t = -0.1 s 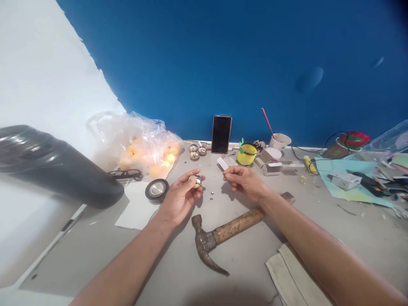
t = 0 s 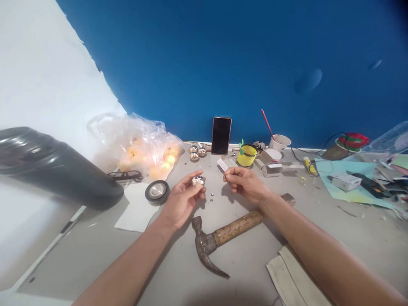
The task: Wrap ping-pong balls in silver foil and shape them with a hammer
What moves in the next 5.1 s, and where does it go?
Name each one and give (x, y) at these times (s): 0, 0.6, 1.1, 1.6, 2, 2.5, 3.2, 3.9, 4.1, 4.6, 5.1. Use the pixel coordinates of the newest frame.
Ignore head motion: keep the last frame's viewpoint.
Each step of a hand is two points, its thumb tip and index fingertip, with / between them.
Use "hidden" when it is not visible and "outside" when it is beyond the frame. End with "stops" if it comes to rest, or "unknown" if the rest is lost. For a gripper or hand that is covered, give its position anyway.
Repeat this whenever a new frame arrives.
wooden-handled claw hammer: (234, 230) (234, 230) (234, 230) (234, 230) (234, 230) (234, 230) (234, 230) (246, 186) (251, 170) (242, 188) (239, 184)
silver-studded yellow ball: (198, 183) (209, 189) (209, 190) (210, 192) (210, 192) (208, 192) (201, 183) (186, 182) (192, 191) (195, 196) (192, 191)
left hand: (204, 183)/(202, 172) (216, 198)/(211, 181) (216, 197)/(212, 181) (216, 198)/(214, 184) (214, 198)/(212, 184) (214, 193)/(213, 184) (195, 178)/(202, 175) (182, 171)/(194, 178) (190, 173)/(198, 191) (197, 181)/(196, 198) (193, 178)/(194, 197)
right hand: (224, 177)/(226, 178) (216, 188)/(218, 189) (216, 191)/(217, 190) (216, 194)/(218, 192) (215, 194)/(220, 192) (221, 180)/(228, 182) (220, 200)/(222, 201) unknown

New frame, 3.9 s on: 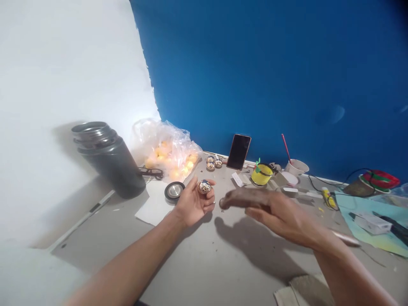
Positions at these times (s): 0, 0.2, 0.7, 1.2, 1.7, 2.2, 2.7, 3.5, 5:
wooden-handled claw hammer: (263, 201) (269, 187) (258, 202) (255, 198) (267, 186) (260, 211) (245, 237) (247, 231) (266, 191)
silver-studded yellow ball: (205, 187) (209, 197) (210, 202) (207, 197) (217, 194) (211, 188) (207, 188) (210, 186) (220, 194)
left hand: (202, 177)/(212, 185) (209, 180)/(214, 198) (214, 189)/(212, 204) (209, 185)/(209, 203) (213, 188)/(221, 189) (205, 181)/(215, 181) (205, 177)/(214, 178) (207, 180)/(213, 177) (224, 199)/(220, 179)

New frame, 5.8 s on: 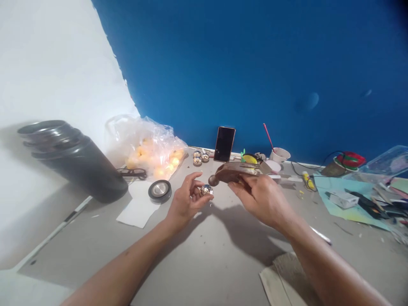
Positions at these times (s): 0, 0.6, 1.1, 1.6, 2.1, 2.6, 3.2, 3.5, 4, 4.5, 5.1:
wooden-handled claw hammer: (247, 180) (239, 228) (231, 227) stops
silver-studded yellow ball: (207, 190) (190, 177) (192, 181) (194, 181) (193, 181) (193, 184) (199, 183) (200, 182) (202, 183) (204, 185) (205, 188)
left hand: (210, 197)/(201, 177) (187, 172)/(189, 170) (187, 176)/(193, 176) (191, 178)/(197, 176) (189, 178)/(196, 179) (191, 177)/(197, 180) (197, 180)/(201, 178) (202, 182)/(203, 176) (206, 187)/(203, 179) (207, 189)/(205, 182) (209, 191)/(207, 185)
right hand: (229, 184)/(228, 187) (212, 232)/(213, 229) (214, 195)/(213, 195) (212, 203)/(206, 202) (216, 192)/(211, 191) (212, 199)/(211, 201) (216, 182)/(218, 187) (218, 178)/(218, 181) (218, 178)/(219, 184) (212, 187)/(213, 190) (211, 189)/(213, 191)

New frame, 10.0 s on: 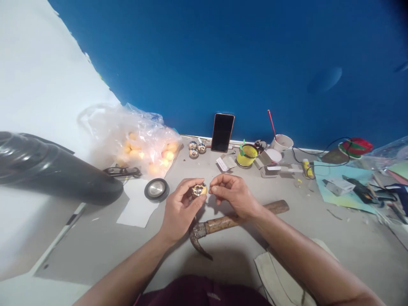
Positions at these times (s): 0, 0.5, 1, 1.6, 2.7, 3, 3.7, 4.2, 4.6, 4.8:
wooden-handled claw hammer: (231, 221) (231, 221) (231, 221) (231, 221) (231, 221) (231, 221) (233, 222) (233, 205) (233, 197) (233, 207)
silver-studded yellow ball: (200, 190) (201, 195) (201, 195) (205, 194) (192, 185) (189, 184) (175, 184) (183, 196) (187, 196) (172, 185)
left hand: (204, 195)/(203, 184) (204, 197)/(204, 187) (205, 197)/(203, 188) (211, 200)/(207, 186) (195, 187)/(196, 175) (194, 187)/(196, 175) (182, 190)/(180, 173) (191, 202)/(192, 189) (193, 201)/(193, 186) (183, 190)/(179, 178)
right hand: (210, 189)/(212, 188) (207, 194)/(210, 195) (210, 194)/(210, 196) (215, 188)/(217, 193) (212, 197)/(212, 198) (209, 203)/(211, 203) (208, 231)/(211, 224) (215, 206)/(206, 196) (219, 199)/(205, 189) (218, 210)/(214, 206)

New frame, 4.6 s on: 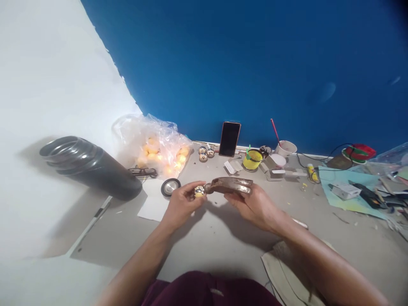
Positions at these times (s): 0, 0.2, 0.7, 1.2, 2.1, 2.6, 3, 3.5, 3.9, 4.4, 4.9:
wooden-handled claw hammer: (241, 190) (241, 201) (237, 224) (235, 222) (235, 222) (235, 222) (235, 222) (235, 222) (235, 222) (242, 203) (240, 191)
silver-studded yellow ball: (200, 191) (187, 182) (194, 185) (200, 187) (209, 190) (210, 192) (210, 194) (214, 194) (198, 187) (189, 185) (198, 189)
left hand: (205, 195)/(205, 184) (196, 186)/(193, 176) (201, 189)/(199, 180) (207, 194)/(204, 181) (215, 197)/(211, 184) (215, 199)/(212, 186) (212, 198)/(211, 187) (219, 201)/(214, 187) (201, 188)/(202, 182) (198, 190)/(193, 177) (208, 195)/(206, 184)
right hand: (228, 193)/(216, 185) (227, 204)/(223, 201) (214, 230)/(217, 224) (217, 202)/(216, 204) (217, 194)/(217, 193) (217, 194)/(217, 195) (216, 194)/(219, 195) (218, 193)/(224, 195) (220, 209)/(222, 204) (228, 206)/(227, 207) (224, 196)/(220, 193)

